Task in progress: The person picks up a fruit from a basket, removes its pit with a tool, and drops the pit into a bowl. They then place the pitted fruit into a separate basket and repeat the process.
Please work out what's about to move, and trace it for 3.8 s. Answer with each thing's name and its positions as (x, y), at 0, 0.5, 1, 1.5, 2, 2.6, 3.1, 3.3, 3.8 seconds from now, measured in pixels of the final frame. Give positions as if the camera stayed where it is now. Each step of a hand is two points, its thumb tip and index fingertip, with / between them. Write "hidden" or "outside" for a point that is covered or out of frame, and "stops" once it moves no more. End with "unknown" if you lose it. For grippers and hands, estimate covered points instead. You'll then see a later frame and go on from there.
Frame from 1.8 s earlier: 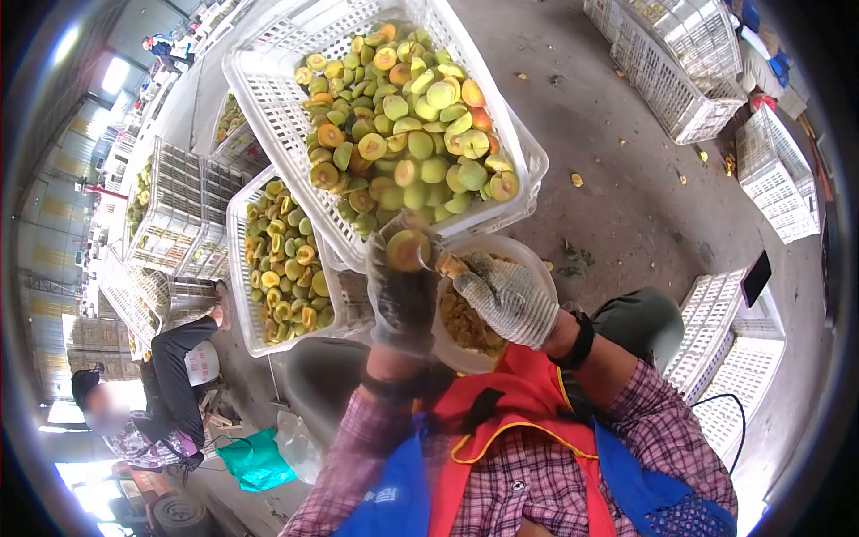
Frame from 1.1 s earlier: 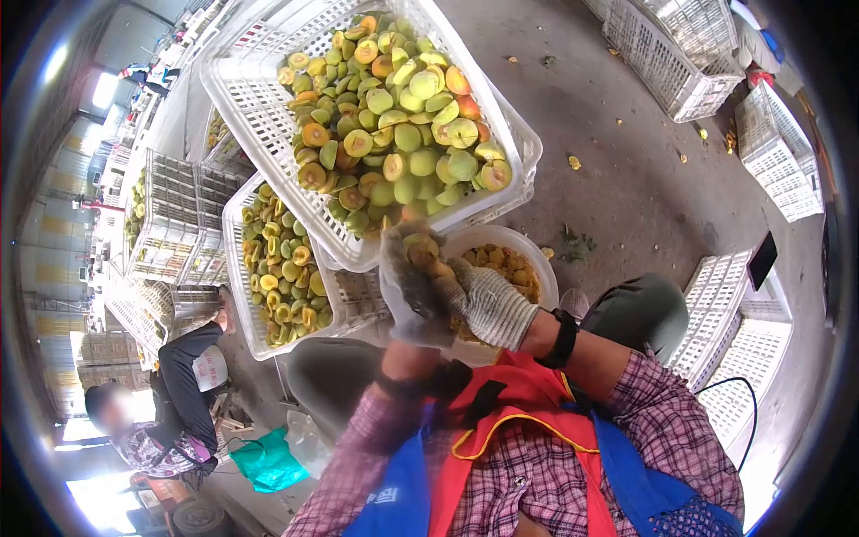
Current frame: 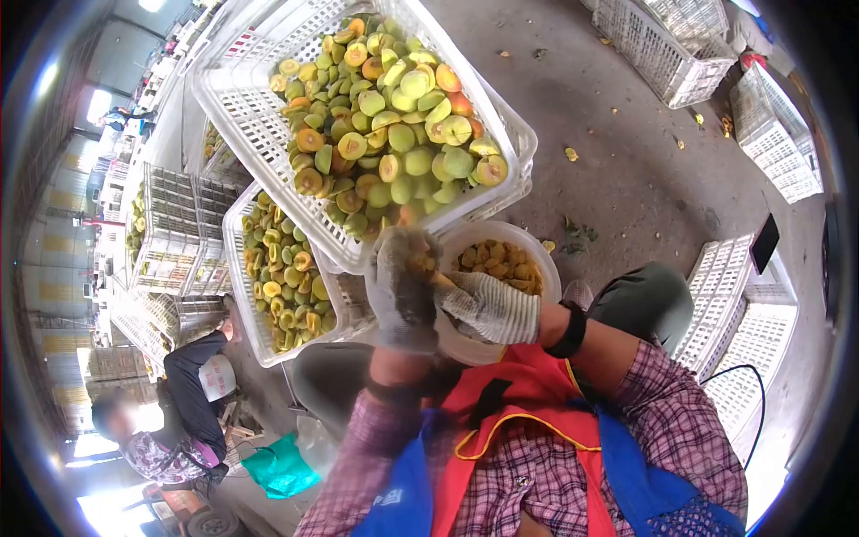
small pitting tool: (440, 282) (425, 298) (478, 269) (481, 225) (443, 266) (443, 277) (443, 284) (428, 317) (471, 268)
green peach half: hidden hidden hidden (384, 171) (406, 240) (417, 260) (419, 266) (415, 301) hidden
left hand: (416, 244)/(421, 246) (385, 225)/(408, 225) (280, 230)/(261, 214) (383, 180)/(385, 170) (412, 234)/(404, 212) (399, 248)/(413, 234) (409, 245)/(422, 244) (392, 252)/(419, 255) (387, 189)/(375, 177)
right hand: (442, 304)/(426, 295) (443, 320)/(417, 313) (481, 290)/(494, 265) (482, 245)/(484, 230) (453, 287)/(449, 255) (447, 304)/(436, 285) (453, 298)/(426, 293) (453, 324)/(429, 320) (477, 281)/(486, 261)

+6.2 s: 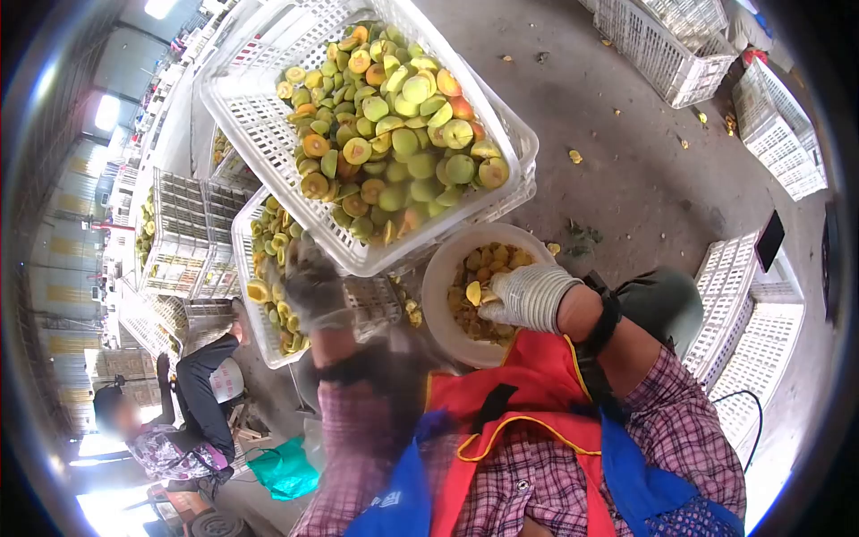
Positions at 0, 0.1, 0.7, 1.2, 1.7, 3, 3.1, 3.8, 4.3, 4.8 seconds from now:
small pitting tool: (486, 294) (481, 298) (464, 254) (446, 278) (488, 287) (449, 274) stops
green peach half: hidden hidden (397, 226) (421, 262) (262, 286) hidden hidden hidden hidden hidden
left hand: (296, 254)/(284, 237) (364, 207)/(355, 196) (403, 226)/(404, 209) (384, 253)/(419, 240) (262, 284)/(287, 247) (407, 251)/(424, 235) (412, 251)/(425, 236) (430, 250)/(417, 235) (412, 249)/(423, 246) (410, 255)/(425, 249)
right hand: (482, 313)/(500, 302) (481, 311)/(499, 302) (471, 283)/(466, 254) (450, 305)/(437, 291) (479, 314)/(503, 300) (454, 306)/(444, 292) (454, 307)/(444, 293) (452, 293)/(431, 276) (452, 302)/(443, 287) (451, 300)/(444, 286)

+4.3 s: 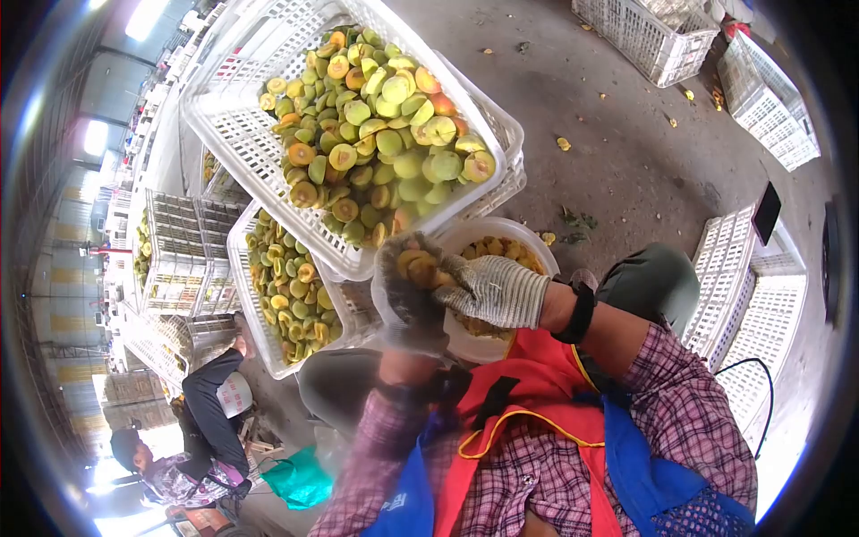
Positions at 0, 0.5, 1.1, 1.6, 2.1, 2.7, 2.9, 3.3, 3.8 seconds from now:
small pitting tool: (440, 278) (443, 276) (443, 277) (428, 308) (480, 277) (462, 246) (451, 258) (438, 286) (426, 289)
green peach half: (416, 266) (421, 267) (426, 264) (414, 296) (263, 298) hidden hidden hidden hidden
green peach half: hidden hidden hidden hidden hidden (379, 232) (404, 255) (408, 274) (414, 284)
left hand: (399, 249)/(411, 246) (397, 256)/(413, 248) (437, 248)/(433, 249) (398, 269)/(423, 279) (272, 278)/(279, 261) (375, 235)/(375, 225) (402, 251)/(397, 228) (373, 261)/(406, 251) (387, 259)/(413, 262)
right hand: (445, 300)/(436, 286) (443, 298)/(436, 284) (445, 303)/(430, 308) (434, 324)/(421, 328) (485, 294)/(498, 273) (464, 267)/(466, 242) (457, 295)/(452, 269) (440, 304)/(446, 286) (445, 306)/(429, 310)

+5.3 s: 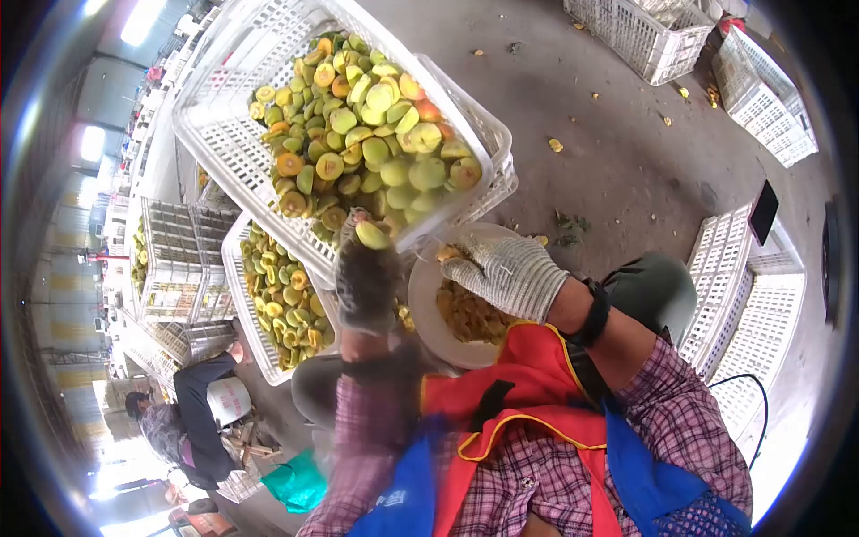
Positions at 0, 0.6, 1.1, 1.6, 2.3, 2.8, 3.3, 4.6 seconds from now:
small pitting tool: (448, 254) (423, 284) (420, 298) (432, 302) (426, 303) (423, 292) (413, 318) (418, 291)
green peach half: (372, 235) (394, 280) (400, 286) (384, 283) (400, 296) (395, 289) (399, 314) hidden
left hand: (383, 238)/(381, 229) (384, 270)/(381, 247) (362, 259)/(390, 274) (340, 268)/(376, 258) (358, 264)/(382, 256) (352, 266)/(384, 257) (362, 257)/(392, 286) (349, 257)/(386, 238)
right hand: (454, 269)/(457, 248) (429, 302)/(432, 280) (423, 326)/(405, 312) (440, 323)/(448, 300) (430, 325)/(417, 319) (423, 313)/(419, 290) (457, 326)/(428, 336) (454, 305)/(433, 292)

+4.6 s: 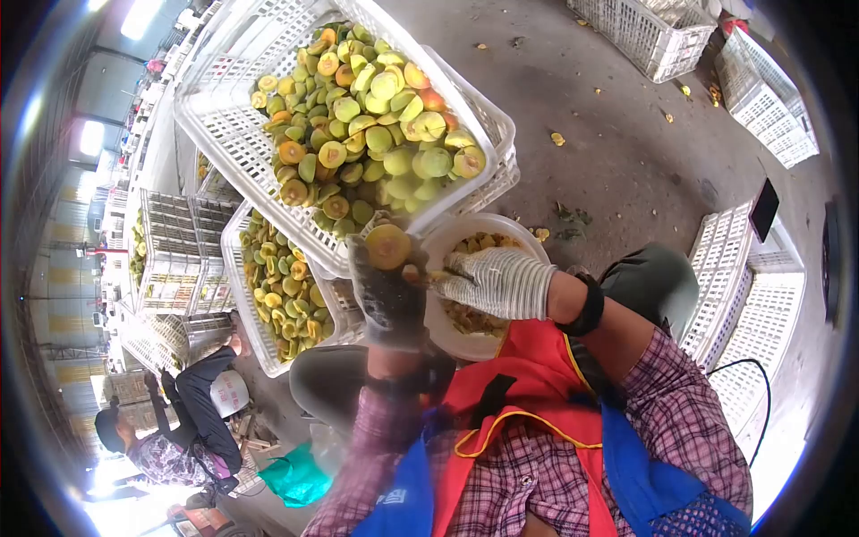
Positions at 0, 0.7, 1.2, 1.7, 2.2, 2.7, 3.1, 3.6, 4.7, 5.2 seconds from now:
small pitting tool: (423, 278) (431, 272) (432, 285) (427, 299) (475, 284) (458, 247) (436, 262) (445, 311) (478, 250) hidden
green peach half: (387, 246) (408, 263) (411, 271) (409, 289) hidden hidden hidden hidden hidden hidden
green peach half: hidden hidden hidden hidden hidden (379, 206) (411, 252) (405, 269) hidden hidden
left hand: (352, 242)/(390, 224) (376, 254)/(401, 236) (404, 259)/(406, 247) (391, 262)/(413, 272) (302, 238)/(313, 222) (403, 217)/(398, 209) (368, 247)/(408, 220) (348, 260)/(389, 253) (399, 195)/(385, 186) (393, 215)/(389, 214)
right hand: (459, 292)/(438, 279) (445, 301)/(438, 289) (433, 302)/(408, 296) (454, 307)/(433, 293) (481, 302)/(494, 278) (477, 267)/(461, 252) (449, 288)/(440, 273) (467, 326)/(456, 314) (479, 268)/(483, 256) (666, 213)/(671, 178)

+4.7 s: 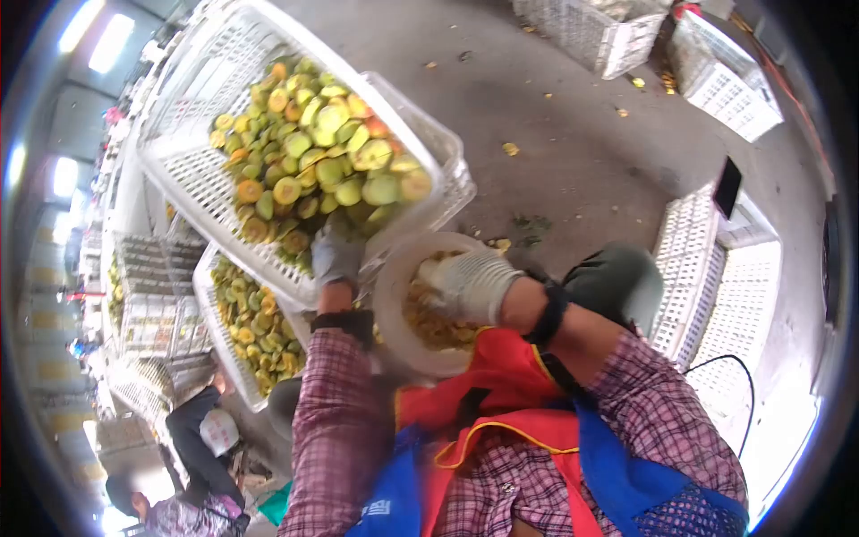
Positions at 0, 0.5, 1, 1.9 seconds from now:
black smartphone: (726, 187) (726, 187) (729, 185) (432, 327)
left hand: (352, 225)/(339, 217) (349, 244)/(345, 243) (352, 245)/(347, 248) (337, 356)/(387, 326)
right hand: (430, 289)/(435, 275) (604, 213)/(607, 176) (726, 194)/(718, 200) (445, 262)/(436, 236)

